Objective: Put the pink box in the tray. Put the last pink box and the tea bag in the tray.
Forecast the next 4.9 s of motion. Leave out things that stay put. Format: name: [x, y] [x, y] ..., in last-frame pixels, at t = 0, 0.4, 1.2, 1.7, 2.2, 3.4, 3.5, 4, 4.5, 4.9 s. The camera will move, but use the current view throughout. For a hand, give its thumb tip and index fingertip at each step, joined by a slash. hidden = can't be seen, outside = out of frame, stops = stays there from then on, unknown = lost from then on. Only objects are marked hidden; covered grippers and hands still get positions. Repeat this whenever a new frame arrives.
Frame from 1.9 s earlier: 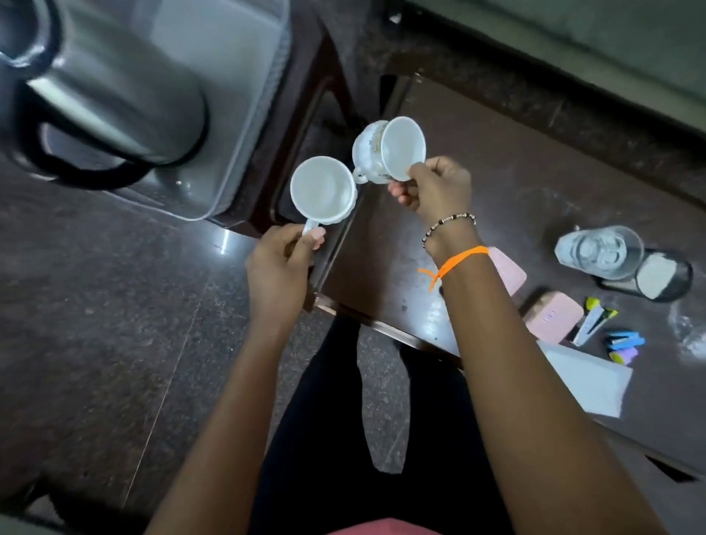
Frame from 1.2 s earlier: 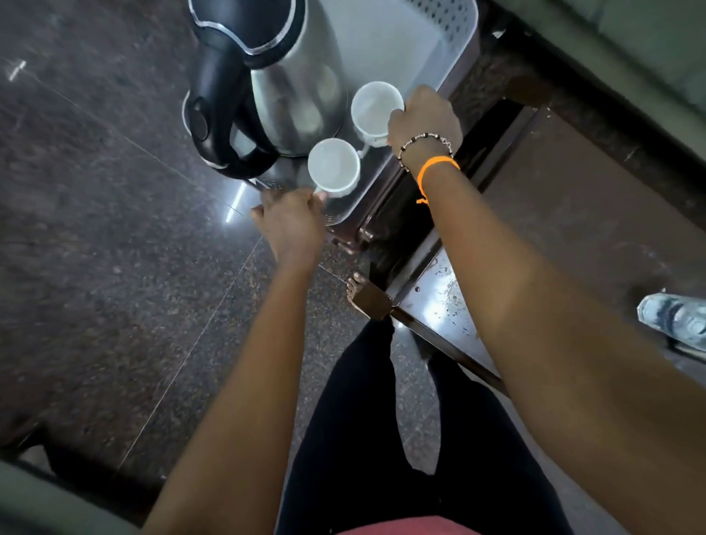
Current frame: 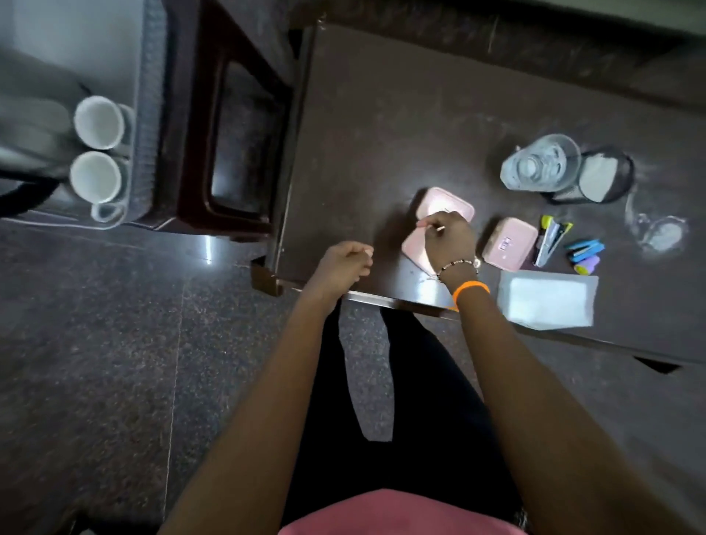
pink lidded box: [417, 249] [429, 251] [341, 218] [59, 58] [113, 48] hidden hidden hidden hidden hidden
pink lidded box: [445, 207] [450, 212] [378, 184] [138, 64] [123, 33] [102, 40] stops
left hand: [367, 254]/[375, 250] [420, 268]/[404, 263] [327, 231]/[323, 223] [34, 82]/[28, 58] [75, 60]/[79, 46] [236, 160]/[254, 158] [300, 188]/[314, 188] [488, 253]/[495, 258] [501, 246]/[494, 226] [490, 232]/[492, 223]
right hand: [434, 233]/[418, 226] [473, 221]/[469, 201] [405, 201]/[398, 193] [183, 99]/[165, 85] [165, 72]/[149, 58] [276, 169]/[260, 160] [329, 192]/[319, 183] [519, 276]/[508, 266] [553, 251]/[559, 248] [540, 247]/[541, 250]

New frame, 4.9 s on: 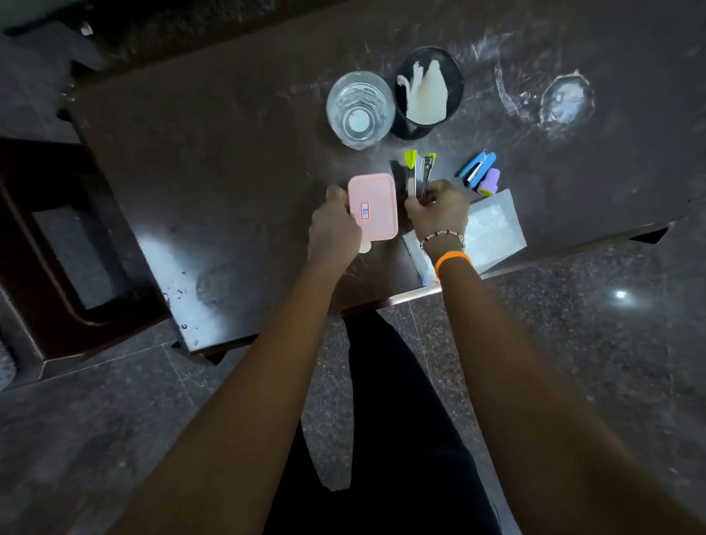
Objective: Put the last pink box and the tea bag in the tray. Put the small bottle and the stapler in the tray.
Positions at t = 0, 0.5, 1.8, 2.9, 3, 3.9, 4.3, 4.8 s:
pink lidded box: [373, 207] [118, 284] outside outside outside stops
yellow-tipped tea sachets: [418, 176] [149, 264] outside outside outside hidden hidden hidden
left hand: [342, 216]/[344, 202] [71, 318]/[75, 290] outside outside outside [263, 300]/[280, 291] [360, 271]/[366, 233] [360, 256]/[375, 236]
right hand: [412, 199]/[420, 198] [161, 284]/[155, 275] outside outside outside [317, 267]/[307, 258] [458, 208]/[462, 182] [466, 168]/[478, 154]

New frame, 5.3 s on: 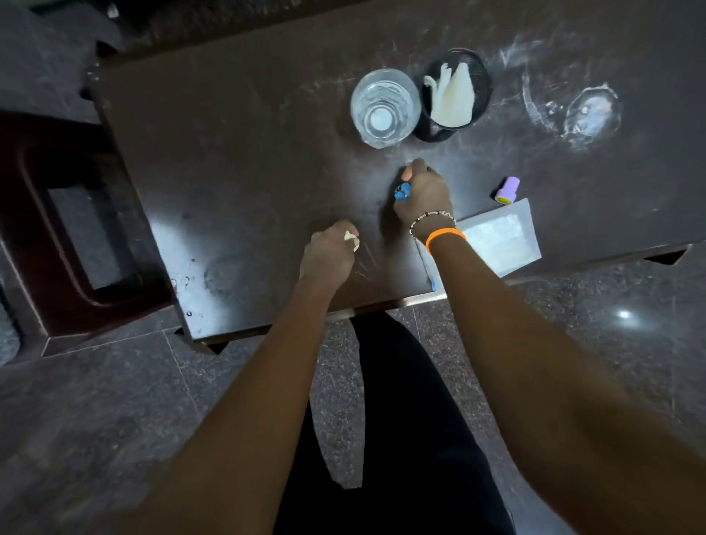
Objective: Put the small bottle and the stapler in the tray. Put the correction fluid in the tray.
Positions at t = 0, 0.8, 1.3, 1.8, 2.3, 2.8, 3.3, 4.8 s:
small cream bottle: [352, 239] outside outside outside stops
blue stapler: [403, 192] outside outside outside outside stops
purple correction fluid bottle: [507, 191] [507, 191] [507, 191] [507, 191] [507, 191] [507, 191] [507, 191] outside
left hand: [351, 240]/[357, 233] outside outside outside outside [40, 271]/[46, 247] [358, 262]/[373, 255] outside
right hand: [407, 195]/[410, 174] outside outside outside outside [99, 254]/[103, 252] [438, 224]/[437, 217] outside

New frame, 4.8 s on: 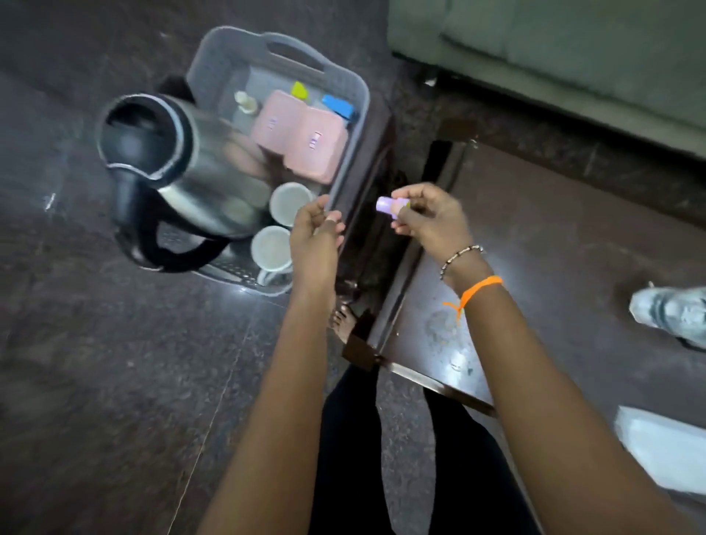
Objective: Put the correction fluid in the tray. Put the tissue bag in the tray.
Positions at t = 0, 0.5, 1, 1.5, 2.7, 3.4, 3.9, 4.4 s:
purple correction fluid bottle: [392, 206] [303, 84] [264, 97] [264, 97] hidden hidden hidden hidden
white tissue bag: [664, 447] [664, 447] [664, 447] [664, 447] [657, 437] [526, 317] [393, 213] [270, 81]
left hand: [332, 219]/[329, 198] [292, 175]/[286, 148] [287, 171]/[286, 140] [404, 237]/[417, 221] [615, 416]/[614, 415] [563, 350]/[554, 325] [381, 247]/[377, 226] [308, 195]/[307, 179]
right hand: [396, 212]/[398, 204] [296, 91]/[297, 75] [296, 91]/[294, 75] [445, 246]/[437, 237] [662, 453]/[652, 460] [592, 367]/[602, 350] [443, 258]/[443, 248] [311, 99]/[299, 100]

